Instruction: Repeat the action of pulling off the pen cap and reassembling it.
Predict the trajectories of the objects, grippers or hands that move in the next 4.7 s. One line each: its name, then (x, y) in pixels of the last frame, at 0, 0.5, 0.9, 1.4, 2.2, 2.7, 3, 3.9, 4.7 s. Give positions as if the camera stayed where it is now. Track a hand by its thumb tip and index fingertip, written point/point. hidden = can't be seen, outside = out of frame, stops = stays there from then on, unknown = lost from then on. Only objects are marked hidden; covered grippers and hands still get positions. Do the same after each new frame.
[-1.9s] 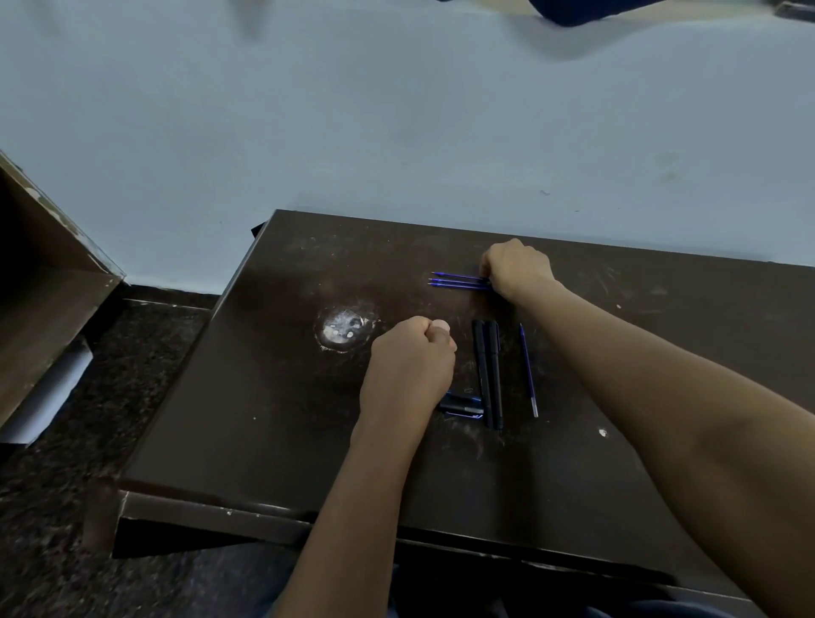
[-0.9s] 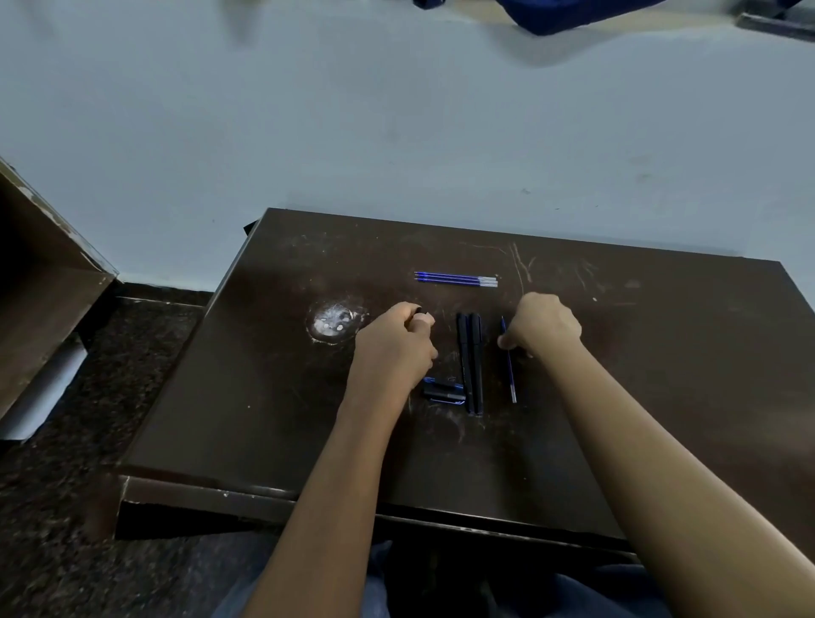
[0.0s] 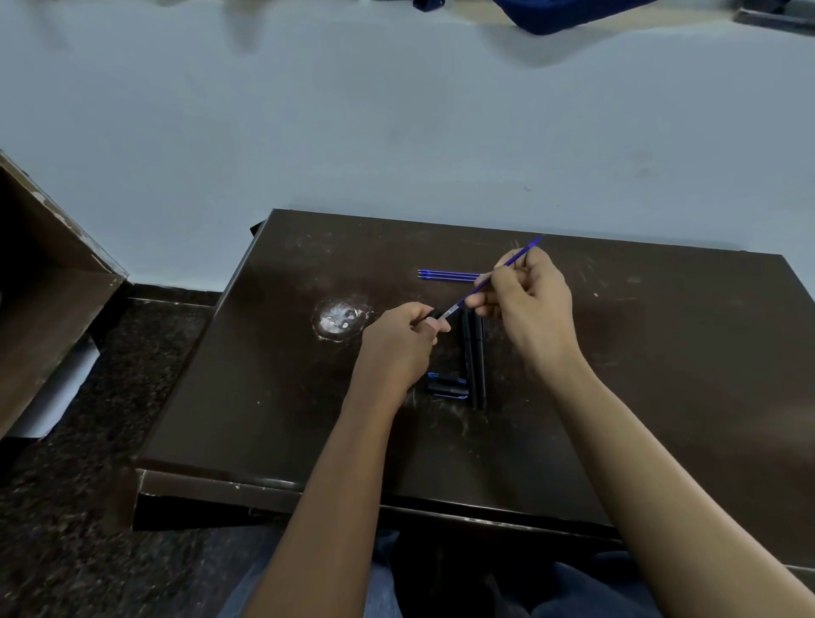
black pen barrel: (427, 319) (419, 317) (420, 301) (423, 306) (422, 309) (419, 310) (427, 308) stops
single blue ink refill: (489, 280) (448, 287) (442, 278) (448, 283) (450, 286) (447, 287) (443, 293) hidden hidden
pen grip section with blue tip: (448, 392) (448, 392) (444, 377) (440, 358) (486, 257) (482, 258) (466, 269) (459, 279) (451, 284)
left hand: (433, 317)/(449, 322) (430, 309)/(442, 313) (417, 299)/(438, 308) (424, 303)/(440, 307) (426, 306)/(434, 304) (422, 306)/(432, 306) (424, 302)/(435, 302) (421, 297)/(440, 311) (427, 296)/(444, 319)
right hand: (501, 277)/(496, 275) (439, 303)/(434, 312) (440, 383)/(436, 359) (440, 361)/(439, 347) (484, 258)/(484, 247) (481, 261)/(480, 247) (464, 269)/(463, 258) (459, 274)/(457, 265) (449, 281)/(446, 271)

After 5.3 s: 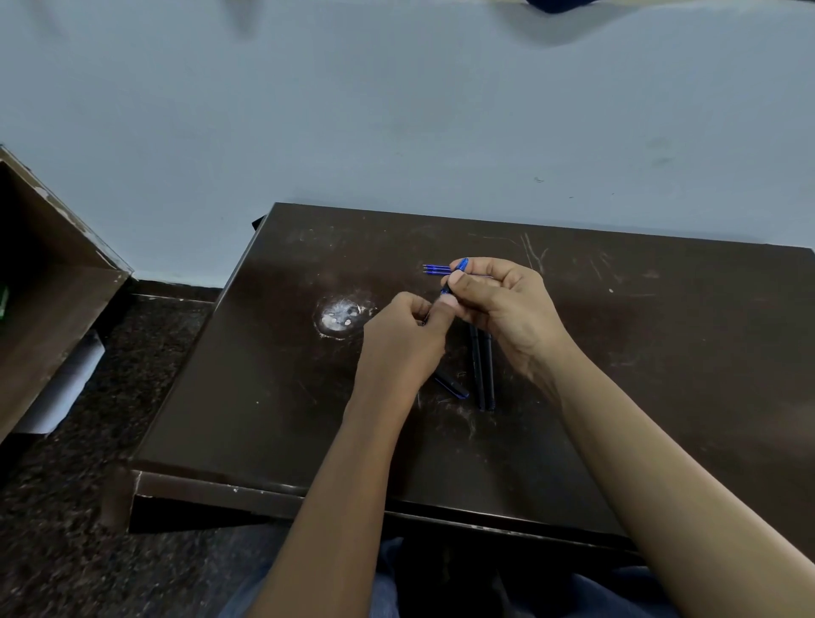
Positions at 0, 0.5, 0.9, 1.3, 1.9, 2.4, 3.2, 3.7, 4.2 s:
black pen barrel: (428, 315) (426, 314) (425, 314) (423, 314) (436, 313) (437, 305) (411, 313) (420, 319) (436, 329)
pen grip section with blue tip: (453, 278) (452, 281) (451, 282) (448, 284) (449, 286) (459, 284) (435, 296) (442, 306) hidden
black pen cap: (451, 386) (451, 386) (451, 386) (451, 386) (451, 386) (451, 386) (451, 345) (478, 291) (468, 317)
left hand: (448, 290)/(446, 315) (434, 290)/(452, 325) (442, 298)/(443, 323) (444, 301)/(433, 314) (424, 296)/(446, 326) (427, 303)/(451, 323) (402, 309)/(427, 320) (409, 320)/(428, 334) (428, 322)/(442, 329)
right hand: (451, 277)/(448, 270) (451, 279)/(445, 273) (448, 282)/(443, 276) (447, 283)/(443, 278) (446, 286)/(443, 280) (446, 283)/(441, 278) (449, 354)/(449, 338) (475, 303)/(468, 286) (467, 322)/(452, 311)

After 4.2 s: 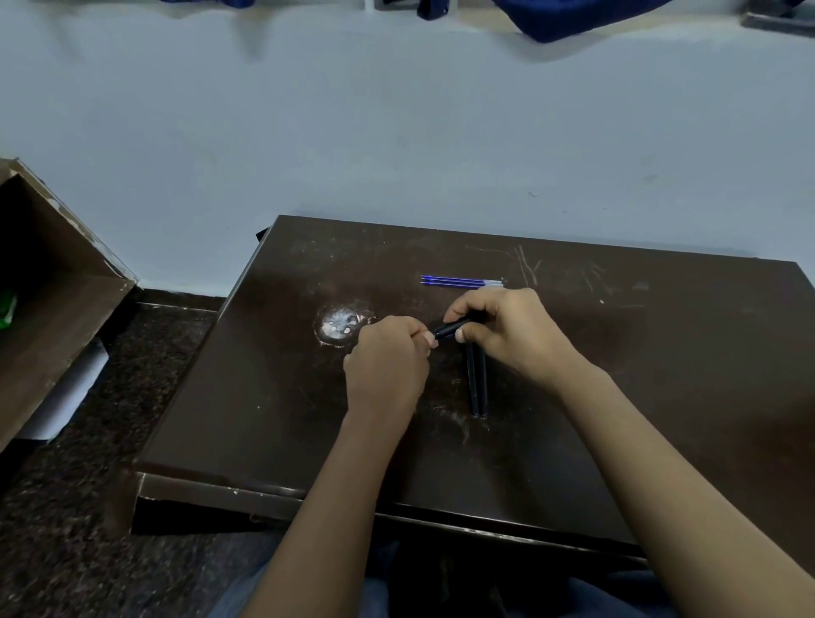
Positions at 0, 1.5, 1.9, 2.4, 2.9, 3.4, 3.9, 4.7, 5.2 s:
black pen barrel: (429, 336) (461, 363) stops
bunch of blue ink refills: (462, 282) (462, 282) (462, 282) (462, 282) (462, 282) (457, 282) (477, 293) (548, 368) (548, 369)
left hand: (423, 330)/(436, 337) (458, 346)/(449, 344) (459, 346)/(448, 341) (459, 345)/(446, 340) (454, 337)/(442, 336) (444, 327)/(443, 324) (457, 320)/(455, 317) (553, 416)/(525, 365) (560, 410)/(544, 371)
right hand: (460, 331)/(445, 319) (476, 370)/(485, 328) (475, 370)/(486, 328) (475, 371)/(484, 327) (480, 358)/(493, 321) (480, 283)/(473, 264) (503, 295)/(492, 289) (547, 367)/(556, 362) (557, 367)/(556, 364)

